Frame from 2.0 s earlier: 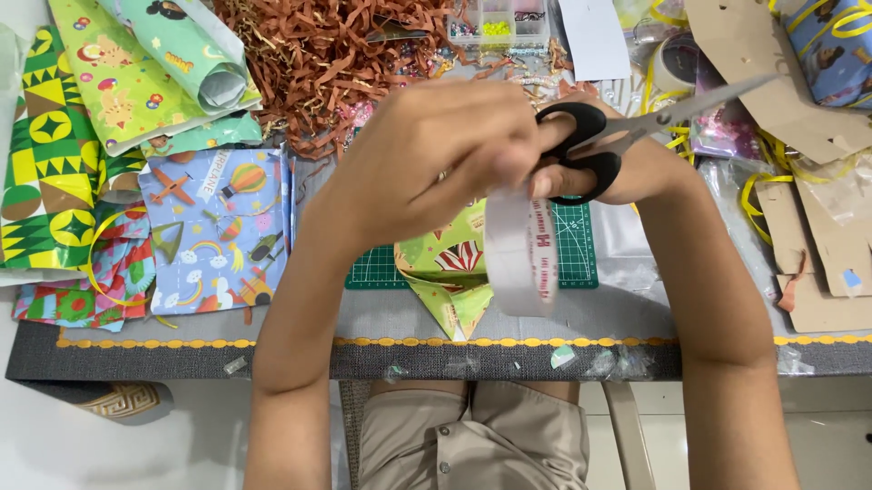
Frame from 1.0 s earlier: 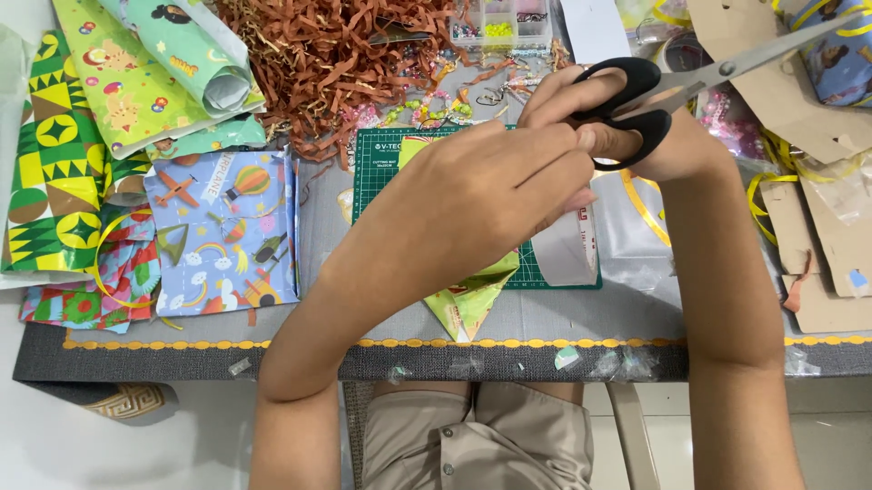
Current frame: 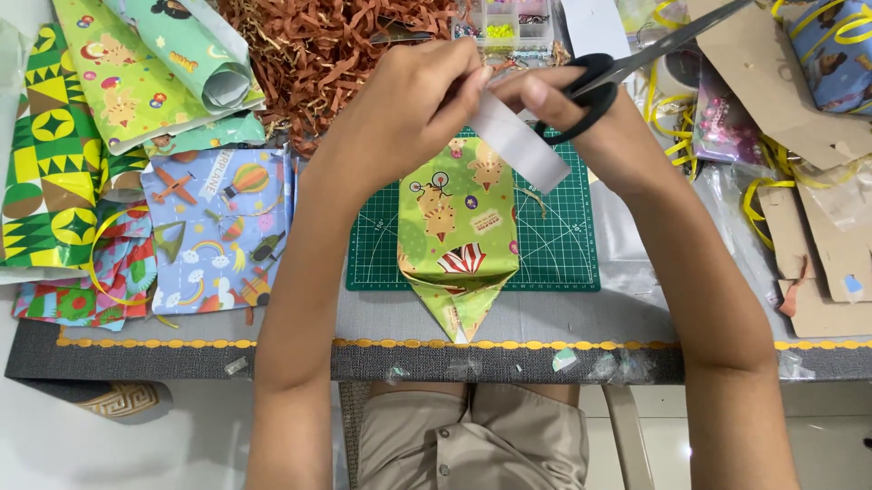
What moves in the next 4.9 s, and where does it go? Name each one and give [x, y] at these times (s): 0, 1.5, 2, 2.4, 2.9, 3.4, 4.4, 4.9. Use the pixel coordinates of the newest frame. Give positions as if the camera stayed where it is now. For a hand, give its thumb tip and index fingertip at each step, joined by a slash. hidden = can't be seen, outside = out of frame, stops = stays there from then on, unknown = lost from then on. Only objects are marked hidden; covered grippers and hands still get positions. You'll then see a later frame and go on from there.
black-handled scissors: [620, 71] [681, 82] [694, 82] [754, 97] [771, 128] [758, 119] [633, 115] [567, 149]
roll of clear tape: [515, 140] [518, 125] [532, 124] [551, 126] [556, 139] [547, 118] [437, 123] [429, 142]
left hand: [486, 77]/[465, 93] [511, 84]/[480, 83] [506, 76]/[483, 87] [498, 93]/[480, 115] [446, 69]/[433, 113] [390, 33]/[426, 93] [425, 41]/[378, 53] [423, 64]/[342, 82]
right hand: [513, 91]/[487, 119] [523, 112]/[520, 102] [538, 104]/[523, 107] [581, 106]/[548, 112] [630, 132]/[580, 155] [606, 106]/[563, 129] [501, 138]/[477, 115] [578, 175]/[602, 165]

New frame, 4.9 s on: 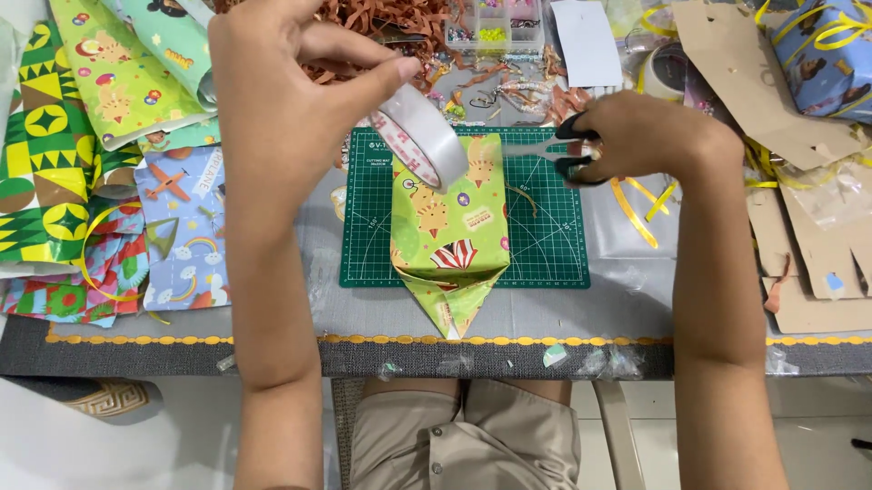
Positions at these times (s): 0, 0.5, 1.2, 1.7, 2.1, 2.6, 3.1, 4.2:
black-handled scissors: [556, 148] [545, 151] [533, 170] [529, 181] [529, 176] [533, 166] [535, 165] [559, 139]
roll of clear tape: [418, 136] [449, 160] [466, 200] [464, 203] [461, 200] [462, 198] [445, 196] [307, 163]
left hand: [412, 61]/[333, 76] [479, 112]/[461, 32] [503, 147]/[499, 66] [505, 164]/[514, 88] [501, 160]/[511, 89] [503, 150]/[501, 85] [525, 127]/[499, 69] [373, 80]/[321, 158]
right hand: [567, 174]/[590, 165] [553, 219]/[587, 176] [558, 229]/[585, 187] [554, 231]/[584, 198] [540, 225]/[590, 201] [548, 200]/[604, 191] [541, 206]/[603, 189] [589, 133]/[586, 148]

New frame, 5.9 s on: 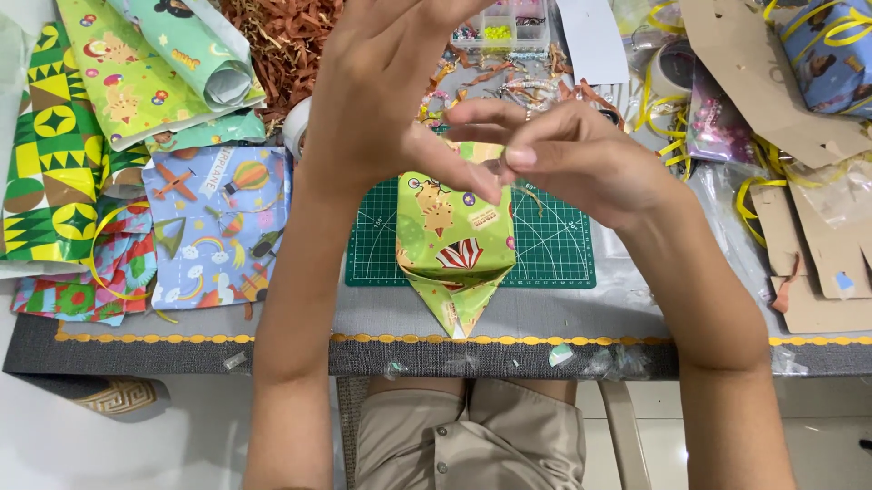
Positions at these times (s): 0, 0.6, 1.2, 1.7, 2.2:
small piece of clear tape: [496, 170] [530, 116] [472, 308] hidden hidden
left hand: [512, 214]/outside [446, 251]/[447, 214] [425, 315]/[433, 296] [435, 320]/[440, 300] [434, 298]/[443, 294]
right hand: [512, 163]/[499, 179] [650, 103]/[582, 120] [498, 318]/[475, 310] [500, 303]/[472, 330] [483, 331]/[486, 333]

